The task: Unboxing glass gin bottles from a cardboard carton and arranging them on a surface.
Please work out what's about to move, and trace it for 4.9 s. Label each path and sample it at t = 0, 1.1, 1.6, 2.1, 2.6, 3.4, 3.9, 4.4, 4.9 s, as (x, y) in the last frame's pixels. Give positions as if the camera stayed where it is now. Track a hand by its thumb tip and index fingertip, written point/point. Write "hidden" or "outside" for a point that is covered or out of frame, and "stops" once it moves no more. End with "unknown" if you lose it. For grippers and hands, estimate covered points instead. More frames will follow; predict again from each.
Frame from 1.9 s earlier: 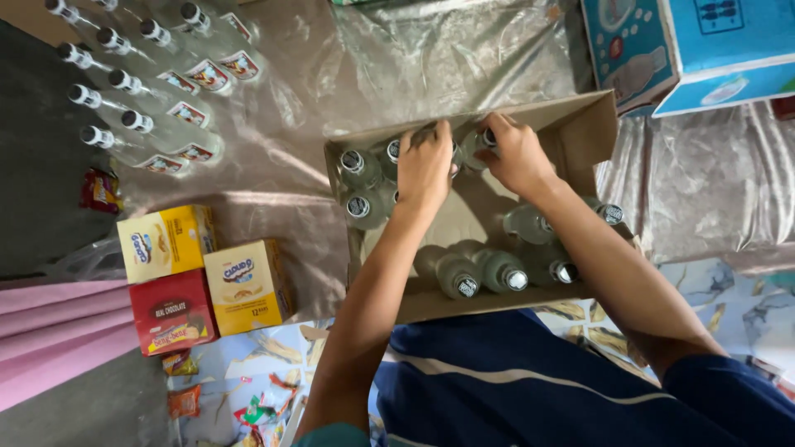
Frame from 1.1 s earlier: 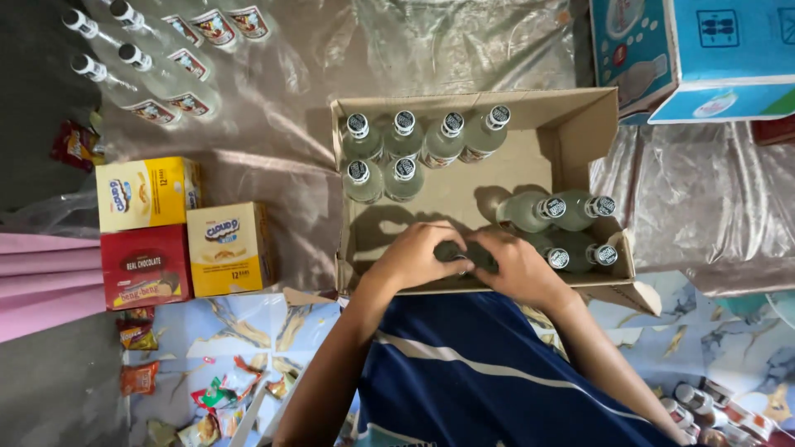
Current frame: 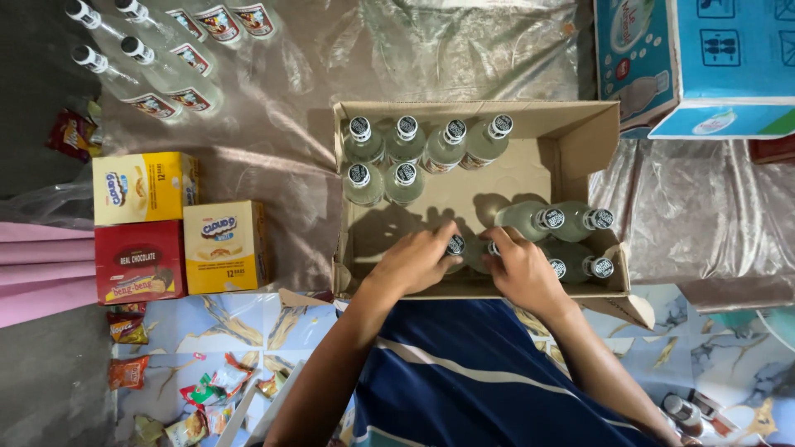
clear glass gin bottle: (447, 248) (444, 194) stops
clear glass gin bottle: (482, 253) (481, 192) (479, 187) (495, 186) stops
clear glass gin bottle: (528, 220) (528, 220) (528, 220) (528, 220) (569, 222) (544, 219) (556, 173) (543, 151) (541, 152)
clear glass gin bottle: (576, 221) (576, 221) (576, 221) (576, 221) (589, 220) (576, 224) (584, 186) (577, 162) (578, 155)
left hand: (459, 260)/(453, 234) (453, 200)/(455, 176) (457, 197)/(454, 174) (516, 196)/(514, 164) (574, 241)/(591, 206) (557, 228)/(549, 204) (569, 178)/(567, 154) (548, 158)/(559, 134) (547, 155)/(560, 131)
right hand: (487, 258)/(483, 235) (482, 196)/(483, 183) (481, 188)/(481, 170) (541, 181)/(561, 152) (593, 229)/(606, 203) (582, 218)/(597, 205) (592, 176)/(612, 167) (585, 157)/(599, 143) (589, 151)/(598, 135)

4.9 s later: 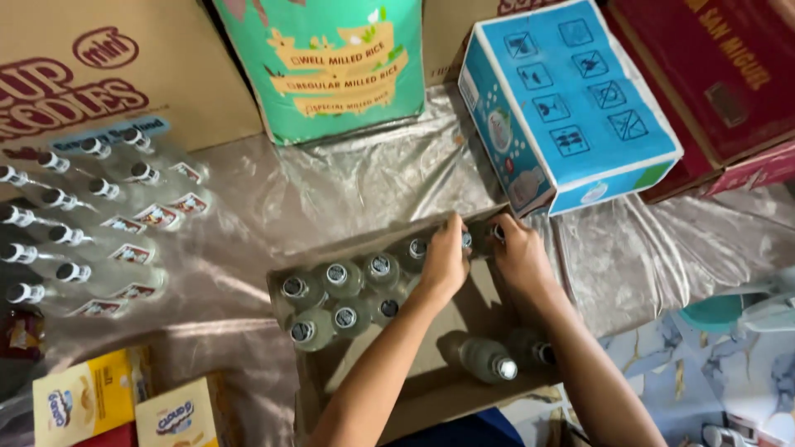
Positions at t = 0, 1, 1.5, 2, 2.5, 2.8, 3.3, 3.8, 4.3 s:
clear glass gin bottle: (486, 360) (499, 368) (499, 357) (497, 351) (492, 330) (485, 314) (479, 280) (474, 271) (468, 269)
clear glass gin bottle: (532, 349) (532, 349) (544, 353) (537, 339) (532, 324) (519, 303) (509, 265) stops
left hand: (461, 248)/(462, 227) (518, 413)/(522, 377) (516, 387)/(517, 356) (514, 373)/(512, 347) (507, 348)/(503, 323) (500, 326)/(497, 303) (492, 286)/(486, 264) (487, 274)/(478, 253) (471, 284)/(490, 256)
right hand: (493, 236)/(494, 221) (532, 317)/(539, 294) (543, 368)/(552, 339) (540, 346)/(560, 323) (529, 330)/(548, 313) (521, 304)/(538, 288) (508, 265)/(520, 253) stops

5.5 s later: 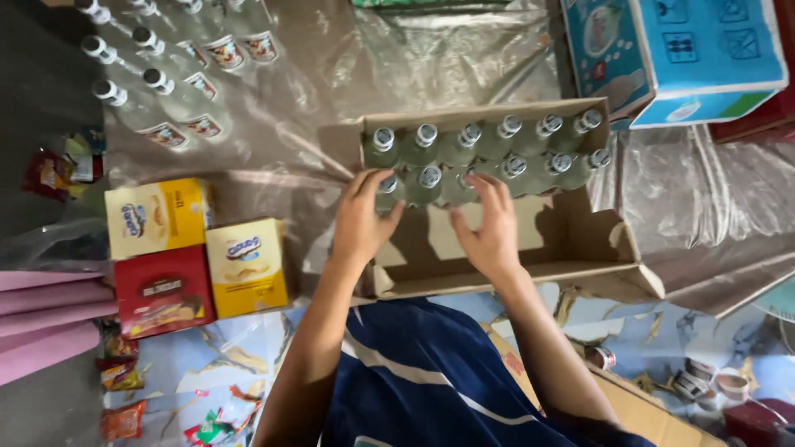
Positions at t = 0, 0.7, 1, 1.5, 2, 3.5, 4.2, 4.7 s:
clear glass gin bottle: (388, 192) (381, 190) (379, 194) (328, 156) (264, 119) (238, 75) (232, 70) (232, 70)
clear glass gin bottle: (425, 186) (422, 184) (420, 192) (388, 152) (313, 115) (276, 66) (269, 62) (269, 62)
left hand: (398, 198)/(388, 171) (382, 190)/(373, 167) (375, 199)/(368, 175) (306, 152)/(283, 118) (233, 101)/(209, 72) (214, 57)/(189, 28) (364, 119)/(362, 99) (380, 141)/(371, 106)
right hand: (460, 208)/(471, 179) (409, 186)/(421, 172) (409, 192)/(421, 174) (361, 149)/(371, 139) (272, 93)/(287, 73) (243, 49)/(254, 31) (396, 125)/(399, 112) (400, 148)/(424, 111)

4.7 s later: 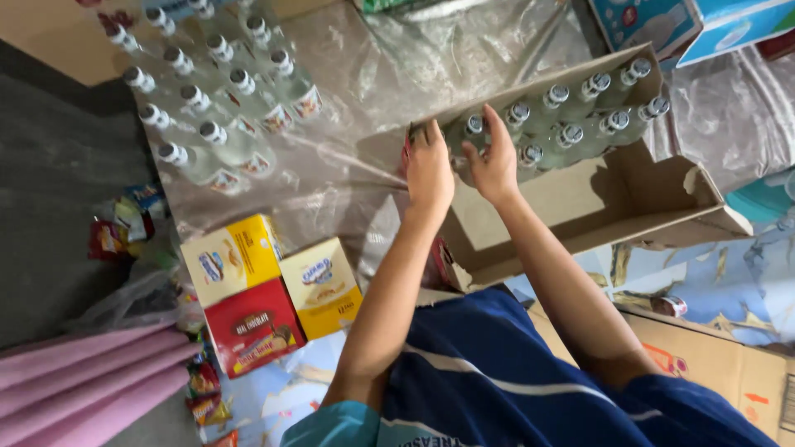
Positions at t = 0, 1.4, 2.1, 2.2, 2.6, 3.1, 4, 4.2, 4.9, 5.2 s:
clear glass gin bottle: (422, 143) (444, 179) (376, 173) (349, 170) (268, 161) (256, 142) (257, 134) stops
clear glass gin bottle: (465, 135) (485, 167) (434, 159) (400, 152) (313, 144) (292, 128) (288, 118) stops
left hand: (443, 146)/(430, 113) (456, 183)/(446, 160) (387, 169)/(367, 141) (359, 164)/(338, 137) (271, 151)/(249, 133) (260, 139)/(240, 118) (270, 155)/(229, 121) (271, 157)/(228, 118) (275, 145)/(228, 120) (275, 146)/(230, 120)
right hand: (465, 150)/(487, 106) (480, 166)/(488, 143) (429, 146)/(436, 113) (394, 139)/(401, 107) (301, 133)/(306, 104) (281, 119)/(285, 97) (286, 122)/(284, 89) (286, 121)/(285, 91) (286, 121)/(290, 93) (288, 122)/(292, 93)

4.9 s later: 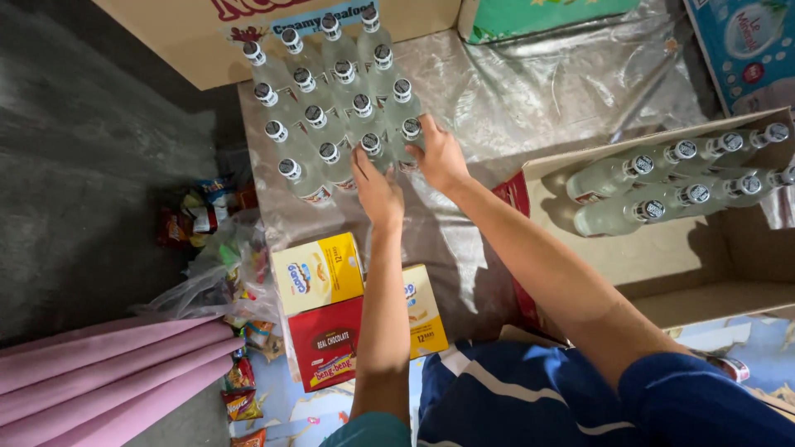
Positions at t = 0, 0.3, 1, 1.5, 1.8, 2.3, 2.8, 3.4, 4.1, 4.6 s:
clear glass gin bottle: (614, 215) (614, 215) (614, 215) (614, 215) (614, 215) (614, 207) (609, 208) (608, 207) (597, 233) (599, 218)
clear glass gin bottle: (672, 199) (672, 199) (672, 199) (672, 199) (672, 199) (674, 191) (662, 192) (661, 192) (642, 229) (653, 215)
left hand: (393, 170)/(358, 143) (392, 170)/(358, 143) (501, 199)/(492, 173) (637, 212)/(640, 173) (629, 215)/(638, 180) (658, 221)/(659, 184) (654, 219)/(657, 183) (655, 222)/(652, 183) (648, 250)/(642, 214) (669, 218)/(646, 183)
right hand: (409, 149)/(420, 122) (412, 149)/(421, 122) (515, 200)/(509, 176) (651, 194)/(675, 163) (651, 203)/(678, 159) (693, 198)/(709, 166) (677, 195)/(710, 162) (682, 186)/(708, 171) (670, 223)/(690, 200) (690, 200)/(717, 174)

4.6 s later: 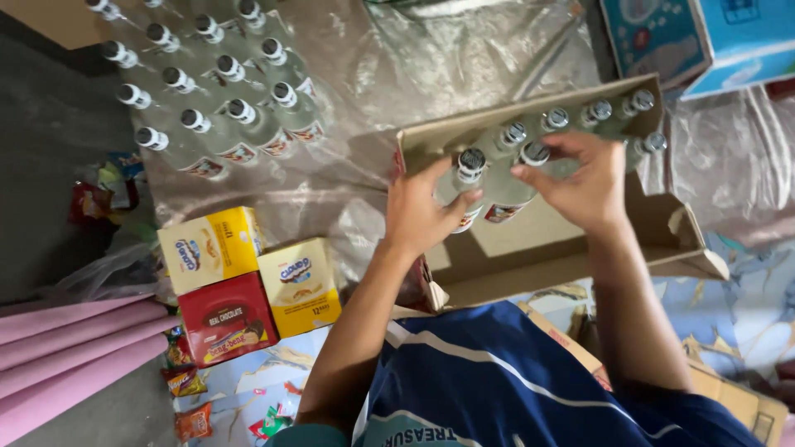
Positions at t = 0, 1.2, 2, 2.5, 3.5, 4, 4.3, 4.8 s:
clear glass gin bottle: (498, 145) (498, 145) (498, 145) (498, 145) (498, 145) (496, 142) (490, 144) (453, 145)
clear glass gin bottle: (543, 128) (543, 128) (543, 128) (543, 128) (543, 128) (538, 132) (530, 138) (500, 130)
clear glass gin bottle: (461, 190) (309, 26) (297, 7) stops
clear glass gin bottle: (513, 186) (344, 10) (336, 1) outside stops
left hand: (480, 191)/(464, 156) (308, 14)/outside outside outside (523, 144)/(519, 110) (516, 140)/(508, 117) (503, 143)/(497, 121) (460, 117)/(447, 97)
right hand: (514, 172)/(541, 147) outside outside (367, 26)/outside (546, 126)/(578, 90) (533, 134)/(556, 108) (533, 135)/(550, 113) (498, 112)/(513, 89)

